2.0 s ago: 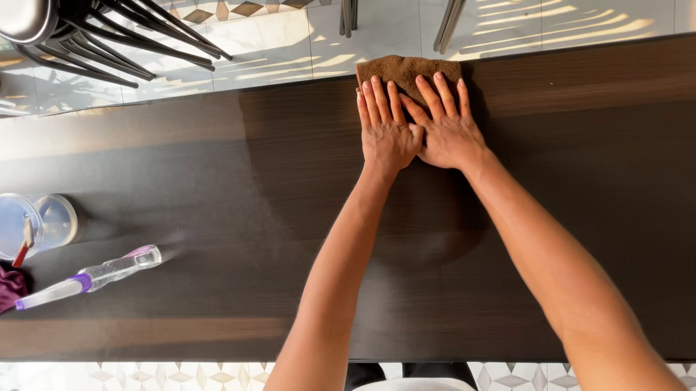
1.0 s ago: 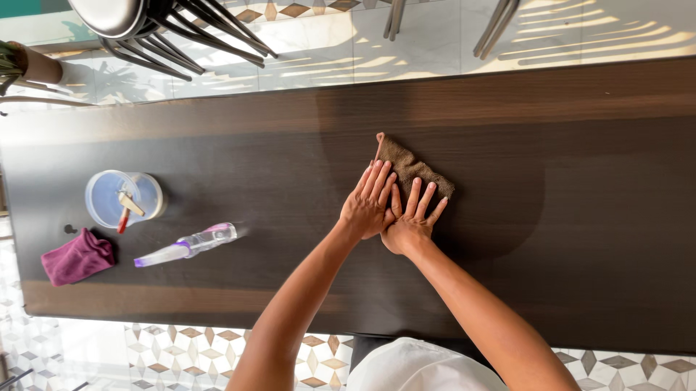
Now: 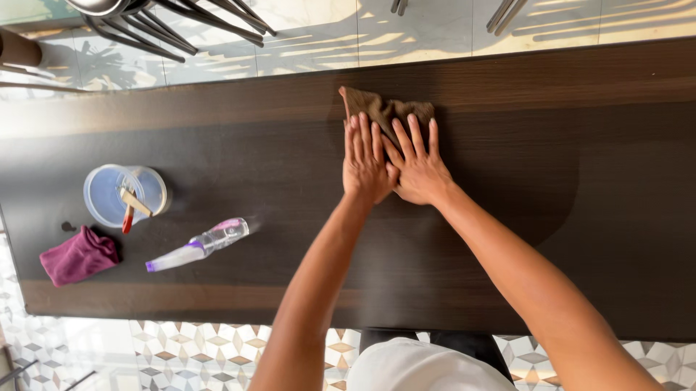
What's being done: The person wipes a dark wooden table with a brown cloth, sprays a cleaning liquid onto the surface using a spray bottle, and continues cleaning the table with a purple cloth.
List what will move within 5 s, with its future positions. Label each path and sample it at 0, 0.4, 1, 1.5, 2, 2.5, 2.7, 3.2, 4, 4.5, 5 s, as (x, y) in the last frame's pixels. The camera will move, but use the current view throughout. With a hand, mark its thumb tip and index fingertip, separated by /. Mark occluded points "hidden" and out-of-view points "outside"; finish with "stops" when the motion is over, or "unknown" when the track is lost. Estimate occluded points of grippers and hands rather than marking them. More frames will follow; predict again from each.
brown cloth: (387, 119) (449, 210) (476, 81) (464, 171) (403, 150) (421, 112) (436, 181) (456, 348) outside outside (199, 389)
left hand: (390, 161)/(373, 123) (454, 241)/(432, 204) (481, 120)/(452, 81) (457, 206)/(437, 172) (404, 184)/(380, 150) (419, 155)/(397, 115) (435, 208)/(415, 171) (443, 324)/(435, 303) outside outside (214, 364)/(210, 342)
right hand: (386, 171)/(384, 134) (450, 253)/(441, 216) (467, 136)/(462, 92) (447, 220)/(445, 180) (396, 194)/(390, 156) (410, 166)/(408, 126) (429, 222)/(426, 180) (456, 329)/(463, 302) outside/(335, 376) outside (223, 341)/(234, 325)

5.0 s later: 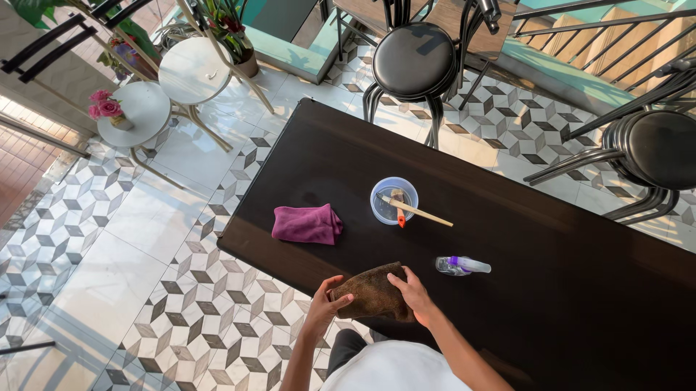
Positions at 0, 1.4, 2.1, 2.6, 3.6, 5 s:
brown cloth: (372, 293) (375, 217) stops
purple cloth: (307, 225) (335, 202) (354, 254) (441, 276) (544, 321) (541, 330)
clear spray bottle with purple nozzle: (459, 265) (459, 265) (487, 272) (530, 346) outside outside
left hand: (351, 295)/(342, 279) (328, 217)/(326, 205) (352, 261)/(348, 253) (432, 285)/(424, 272) (520, 321)/(505, 311) (520, 329)/(503, 317)
right hand: (390, 276)/(389, 274) (442, 257)/(488, 282) (477, 267)/(498, 267) (510, 342)/(533, 343) (662, 379)/(670, 361) (626, 376)/(638, 367)

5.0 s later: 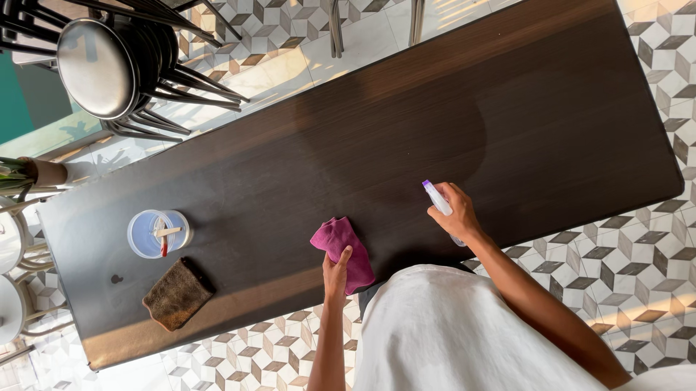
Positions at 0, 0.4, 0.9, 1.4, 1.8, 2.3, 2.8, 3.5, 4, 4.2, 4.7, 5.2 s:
purple cloth: (343, 251) (341, 252) (341, 251) (344, 252) (344, 250) (343, 253) (336, 256) (289, 279) (294, 286) (295, 287) (297, 284) (290, 284)
clear spray bottle with purple nozzle: (445, 210) (446, 208) (466, 207) (467, 211) (463, 212) (455, 211) (441, 214) (415, 249) (418, 247) (411, 252) (427, 270) (437, 275)
left hand: (350, 247)/(345, 242) (348, 248)/(343, 244) (350, 248)/(343, 243) (351, 249)/(345, 244) (352, 247)/(345, 243) (352, 249)/(344, 244) (344, 253)/(338, 247) (294, 279)/(290, 269) (299, 286)/(294, 274) (302, 286)/(299, 273) (299, 283)/(300, 268) (293, 285)/(293, 271)
right hand: (431, 208)/(433, 192) (435, 204)/(439, 195) (454, 200)/(458, 196) (454, 206)/(457, 193) (457, 214)/(457, 206) (446, 214)/(449, 198) (433, 216)/(434, 207) (403, 244)/(409, 227) (405, 243)/(408, 239) (400, 249)/(409, 232) (414, 267)/(419, 251) (425, 269)/(427, 253)

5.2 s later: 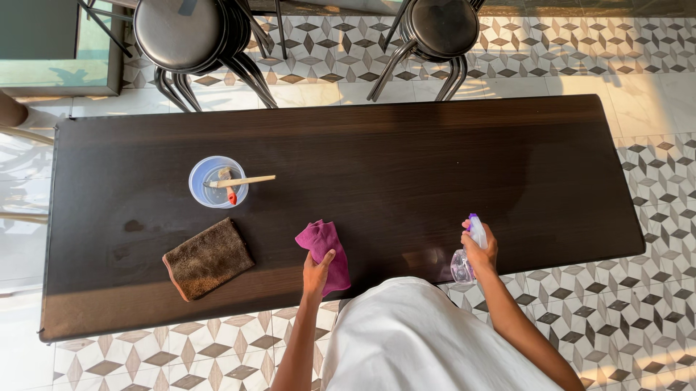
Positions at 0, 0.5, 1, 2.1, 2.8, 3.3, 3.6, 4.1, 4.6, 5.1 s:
purple cloth: (324, 254) (320, 256) (289, 250) (435, 177) (436, 152) (437, 139) (403, 157) (378, 138) (423, 135) (426, 171)
clear spray bottle with purple nozzle: (469, 249) (462, 245) (333, 226) (318, 198) stops
left hand: (332, 250)/(325, 245) (330, 251)/(322, 246) (304, 259)/(290, 254) (440, 184)/(424, 190) (364, 193)/(340, 181) (374, 193)/(342, 185) (380, 181)/(354, 174) (391, 168)/(376, 163) (413, 191)/(399, 191) (421, 194)/(410, 193)
right hand: (464, 236)/(466, 224) (450, 232)/(451, 227) (322, 233)/(326, 215) (447, 173)/(446, 172) (425, 160)/(427, 139) (422, 149)/(431, 128) (385, 167)/(394, 147) (371, 145)/(365, 129) (418, 144)/(414, 127) (411, 187)/(412, 166)

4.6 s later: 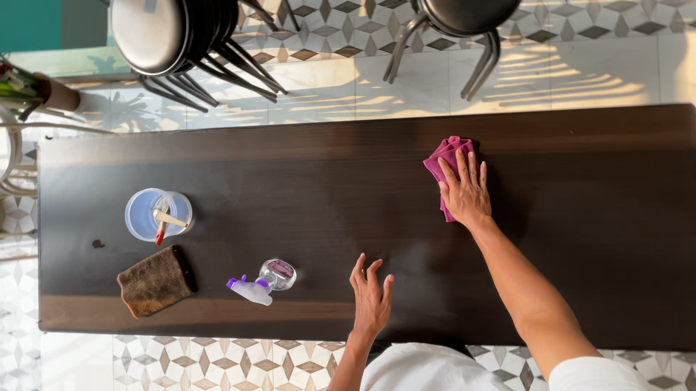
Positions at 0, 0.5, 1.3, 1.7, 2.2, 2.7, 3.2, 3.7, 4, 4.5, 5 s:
purple cloth: (452, 174) (436, 232) (439, 147) (499, 199) (404, 225) (399, 235) (388, 212) (374, 158) (382, 137) (454, 171) (416, 242)
left hand: (391, 277)/(381, 263) (401, 283)/(394, 269) (398, 250)/(389, 240) (457, 250)/(447, 231) (391, 250)/(374, 228) (435, 285)/(431, 252) (394, 236)/(396, 220) (373, 181)/(367, 155) (382, 159)/(376, 133) (454, 199)/(452, 170) (415, 269)/(408, 239)
right hand: (441, 185)/(442, 159) (409, 248)/(419, 220) (426, 161)/(425, 138) (473, 218)/(490, 191) (375, 237)/(390, 212) (399, 241)/(392, 229) (397, 223)/(405, 206) (372, 182)/(373, 156) (383, 160)/(383, 135) (452, 200)/(458, 174) (422, 264)/(417, 240)

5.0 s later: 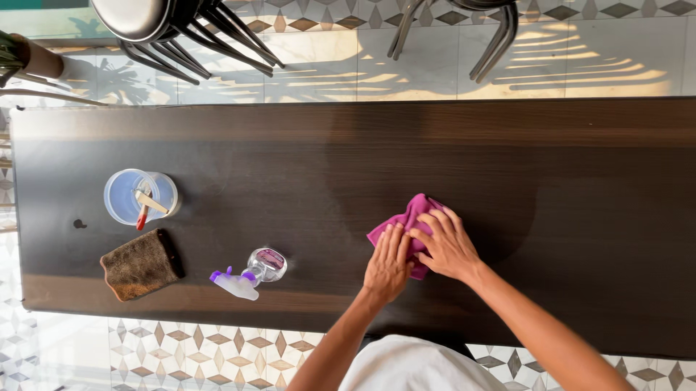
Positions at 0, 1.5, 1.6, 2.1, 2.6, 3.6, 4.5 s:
purple cloth: (413, 231) (437, 195) (422, 206) (377, 164) (413, 120) (440, 199) (383, 151)
left hand: (412, 259)/(405, 228) (429, 227)/(433, 184) (411, 237)/(415, 197) (373, 194)/(372, 144) (419, 154)/(415, 100) (429, 223)/(446, 183) (382, 183)/(372, 141)
right hand: (419, 254)/(414, 229) (426, 218)/(441, 185) (409, 230)/(423, 197) (366, 184)/(380, 148) (412, 145)/(425, 102) (420, 221)/(452, 191) (377, 181)/(378, 142)

